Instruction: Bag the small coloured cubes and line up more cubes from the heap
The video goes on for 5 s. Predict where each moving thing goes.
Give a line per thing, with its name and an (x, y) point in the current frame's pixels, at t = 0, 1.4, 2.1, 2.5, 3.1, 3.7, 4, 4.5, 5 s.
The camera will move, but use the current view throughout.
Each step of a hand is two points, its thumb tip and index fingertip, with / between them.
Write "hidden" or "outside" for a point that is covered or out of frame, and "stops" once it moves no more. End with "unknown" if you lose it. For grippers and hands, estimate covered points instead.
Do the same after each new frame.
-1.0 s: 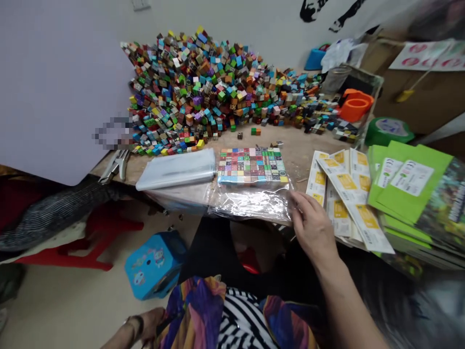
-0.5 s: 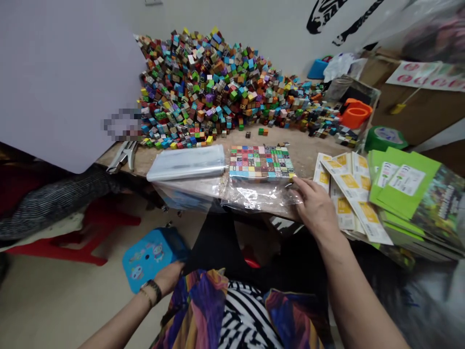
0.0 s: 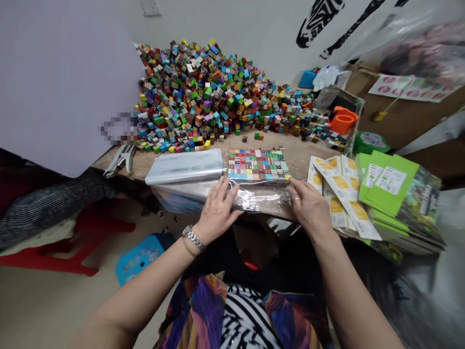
left hand: (239, 209)/(239, 186) (255, 190)/(255, 192) (258, 198)/(251, 202) (254, 184)/(253, 172) (248, 188)/(252, 176) (243, 187)/(253, 177) (242, 188)/(253, 178) (252, 181)/(256, 175) (267, 223)/(275, 198)
right hand: (290, 188)/(287, 179) (246, 188)/(238, 190) (252, 208)/(244, 208) (300, 157)/(296, 158) unknown

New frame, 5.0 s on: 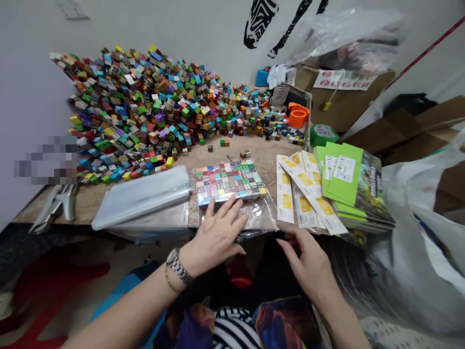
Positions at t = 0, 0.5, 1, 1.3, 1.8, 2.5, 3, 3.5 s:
clear plastic bag with a block of coloured cubes: (231, 189) (232, 193) (233, 192) (232, 192) (233, 194) (232, 192) (230, 172) (236, 167)
left hand: (244, 245)/(247, 216) (241, 234)/(239, 227) (243, 233)/(242, 223) (236, 231)/(234, 227) (229, 223)/(229, 225) (211, 217)/(211, 220) (193, 130)/(194, 136) (199, 132)/(195, 135)
right hand: (279, 238)/(280, 232) (265, 259)/(257, 251) (266, 251)/(262, 227) (268, 254)/(263, 235) (276, 253)/(268, 236) (280, 201)/(276, 204) (279, 133)/(284, 138) (279, 115)/(288, 124)

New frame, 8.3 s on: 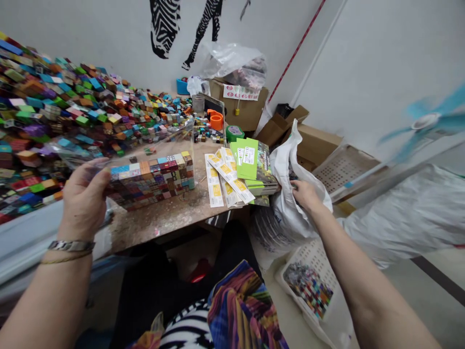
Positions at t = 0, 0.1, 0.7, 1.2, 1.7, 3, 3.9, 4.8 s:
clear plastic bag with a block of coloured cubes: (150, 177) (151, 177) (151, 178) (149, 183) (143, 184) (143, 185) (143, 188) hidden
small clear packet of toy parts: hidden hidden (316, 167) (217, 72) (103, 131) (118, 167) (104, 171) (102, 177)
left hand: (115, 171)/(108, 160) (115, 171)/(109, 160) (115, 171)/(108, 160) (105, 177)/(104, 167) (107, 182)/(106, 168) (110, 180)/(111, 169) (106, 182)/(111, 168) unknown
right hand: (291, 188)/(287, 184) (292, 187)/(290, 185) (307, 168)/(313, 166) (205, 80)/(223, 69) (82, 132)/(105, 130) (126, 163)/(134, 166) (113, 176)/(117, 175) (115, 179)/(123, 181)

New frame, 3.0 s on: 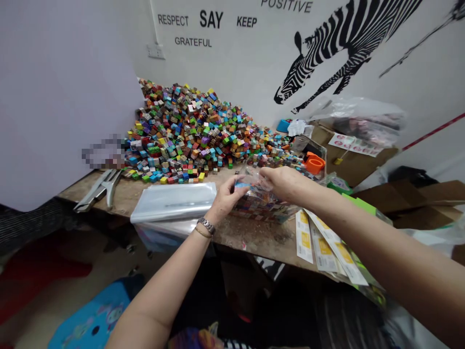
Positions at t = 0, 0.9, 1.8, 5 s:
right hand: (263, 180)/(262, 182) (255, 186)/(251, 185) (255, 189)/(256, 192) (425, 307)/(423, 308)

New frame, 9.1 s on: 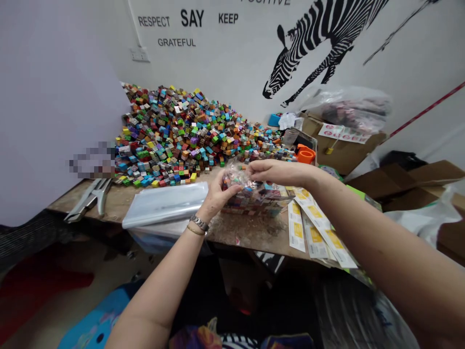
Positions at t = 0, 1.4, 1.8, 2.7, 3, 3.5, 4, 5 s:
small clear packet of toy parts: hidden hidden hidden hidden (452, 293) outside (339, 150) (264, 181)
right hand: (251, 179)/(252, 182) (251, 182)/(245, 182) (339, 184)/(320, 185) (412, 283)/(413, 285) (448, 283)/(445, 282) outside (357, 141)/(356, 145) (267, 177)/(256, 181)

